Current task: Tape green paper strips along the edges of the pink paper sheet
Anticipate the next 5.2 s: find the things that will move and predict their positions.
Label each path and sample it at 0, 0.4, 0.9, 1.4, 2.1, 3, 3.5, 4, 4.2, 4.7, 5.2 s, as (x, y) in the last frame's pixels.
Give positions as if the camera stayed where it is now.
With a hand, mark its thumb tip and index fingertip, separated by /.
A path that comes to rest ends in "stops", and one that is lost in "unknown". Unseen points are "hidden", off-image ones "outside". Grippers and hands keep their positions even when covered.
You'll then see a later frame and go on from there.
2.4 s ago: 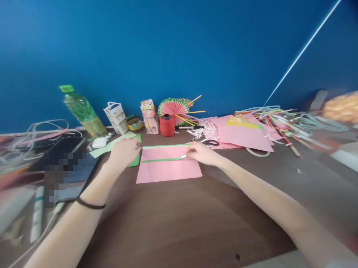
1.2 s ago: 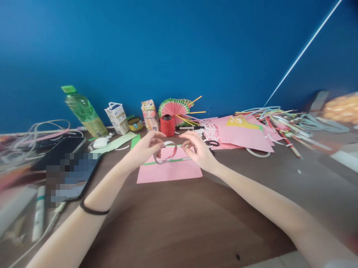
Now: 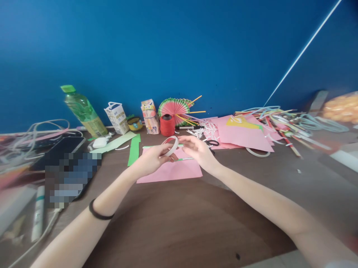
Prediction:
white double-sided tape roll: (169, 146) (169, 145) (169, 145) (176, 147) (173, 153) (175, 152) (175, 152) (172, 149) (171, 148) (169, 148) (165, 151)
torn piece of white tape: hidden hidden hidden hidden hidden hidden hidden hidden hidden (180, 149) (189, 147)
left hand: (172, 157)/(178, 151) (173, 158)/(180, 152) (173, 158)/(180, 156) (181, 163)/(179, 169) (179, 166)/(182, 170) (174, 153)/(180, 159) (171, 153)/(181, 157) (168, 150)/(172, 157) (168, 150)/(171, 157) (168, 149)/(172, 155) (161, 147)/(165, 153)
right hand: (183, 149)/(180, 141) (183, 149)/(179, 141) (183, 151)/(180, 145) (178, 156)/(179, 133) (183, 148)/(181, 142) (186, 141)/(191, 141) (187, 140)/(192, 138) (185, 148)/(191, 138) (186, 147)/(191, 138) (186, 148)/(189, 140) (190, 144)/(190, 137)

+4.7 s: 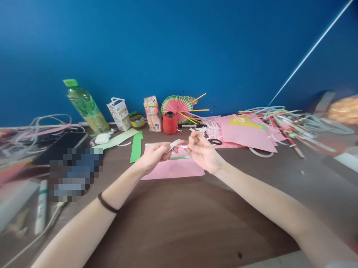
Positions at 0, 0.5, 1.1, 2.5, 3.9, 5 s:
white double-sided tape roll: (174, 145) (169, 148) (143, 142) (143, 146) stops
thin green paper strip: (176, 158) (176, 158) (176, 158) (175, 164) (181, 153) (182, 154)
torn piece of white tape: (184, 147) (193, 145) (187, 145) (193, 169) (182, 158) (182, 160)
left hand: (171, 146)/(175, 153) (164, 144)/(168, 150) (155, 148)/(154, 144) (178, 155)/(178, 149) (180, 159)/(185, 158) (180, 161)/(186, 160)
right hand: (190, 145)/(193, 137) (195, 141)/(194, 134) (187, 146)/(188, 134) (183, 148)/(190, 160) (184, 160)/(180, 143) (182, 162)/(179, 142)

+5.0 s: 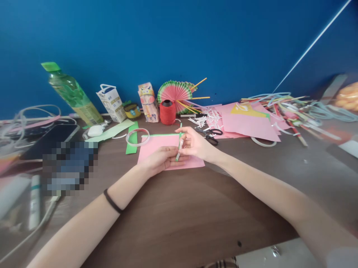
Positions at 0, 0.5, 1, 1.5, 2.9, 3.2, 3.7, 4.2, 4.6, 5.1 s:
left hand: (178, 153)/(184, 151) (178, 154)/(185, 152) (178, 153)/(184, 152) (175, 151)/(184, 149) (181, 158)/(187, 149) (182, 159)/(188, 147) (181, 159)/(186, 147) (181, 152)/(188, 153) (182, 154)/(189, 156) (184, 156)/(190, 157)
right hand: (180, 153)/(177, 133) (179, 153)/(176, 134) (178, 153)/(176, 134) (179, 153)/(177, 135) (182, 148)/(178, 135) stops

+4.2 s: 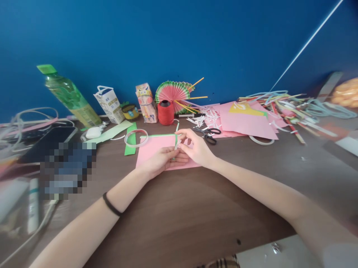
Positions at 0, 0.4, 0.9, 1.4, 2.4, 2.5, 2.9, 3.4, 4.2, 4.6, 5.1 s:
torn piece of white tape: (176, 147) (177, 148) (178, 149) (179, 151) (175, 155) (174, 154) (172, 153) (172, 154) (174, 155) (172, 155) (171, 161)
left hand: (180, 152)/(186, 153) (181, 155)/(188, 156) (182, 156)/(189, 157) (185, 158)/(189, 156) (180, 153)/(187, 151) (179, 152)/(186, 151) (176, 147)/(185, 148) (177, 149)/(184, 141) (179, 151)/(183, 138) (179, 152)/(183, 148) (171, 141)/(172, 151)
right hand: (182, 145)/(176, 135) (182, 145)/(176, 135) (181, 146)/(176, 136) (181, 145)/(175, 137) (182, 144)/(173, 134) (184, 143)/(174, 133) (184, 144)/(173, 142) (182, 148)/(172, 145) (181, 145)/(174, 143) (188, 141)/(177, 136) (187, 147)/(172, 142)

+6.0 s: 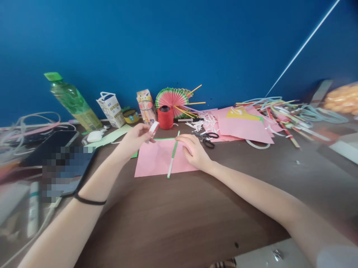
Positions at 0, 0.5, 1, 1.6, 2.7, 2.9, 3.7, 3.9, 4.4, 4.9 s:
white double-sided tape roll: (152, 130) (169, 142) (167, 142) (166, 141) (170, 142) (170, 141) (169, 140) (170, 141) (172, 145) (172, 144)
left hand: (155, 133)/(153, 132) (173, 150)/(174, 140) (173, 148)/(174, 141) (174, 146)/(176, 145) (175, 148)/(176, 152) (174, 148)/(176, 152) (175, 149)/(172, 156) (174, 146)/(175, 153) (177, 142)/(177, 147) (177, 148)/(176, 150)
right hand: (185, 147)/(175, 141) (182, 151)/(173, 137) (184, 153)/(171, 145) (180, 148)/(174, 144) (178, 146)/(180, 148) (178, 147)/(180, 149) (178, 148)/(179, 151) (178, 149)/(179, 152) (180, 145)/(177, 143) (179, 146)/(179, 147)

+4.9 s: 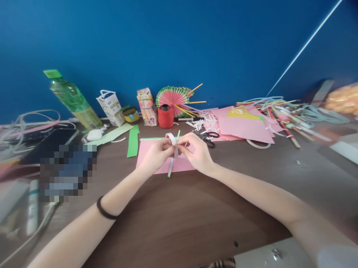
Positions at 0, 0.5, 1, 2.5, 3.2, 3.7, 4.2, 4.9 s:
left hand: (177, 147)/(176, 149) (175, 149)/(176, 150) (177, 147)/(177, 144) (176, 147)/(177, 135) (177, 148)/(182, 136) (177, 147)/(180, 135) (174, 144)/(178, 132) (177, 146)/(184, 138)
right hand: (179, 145)/(179, 146) (178, 147)/(180, 150) (178, 148)/(179, 149) (180, 151)/(181, 154) (181, 152)/(182, 157) (180, 147)/(183, 148) (178, 152)/(179, 153) (182, 140)/(188, 134)

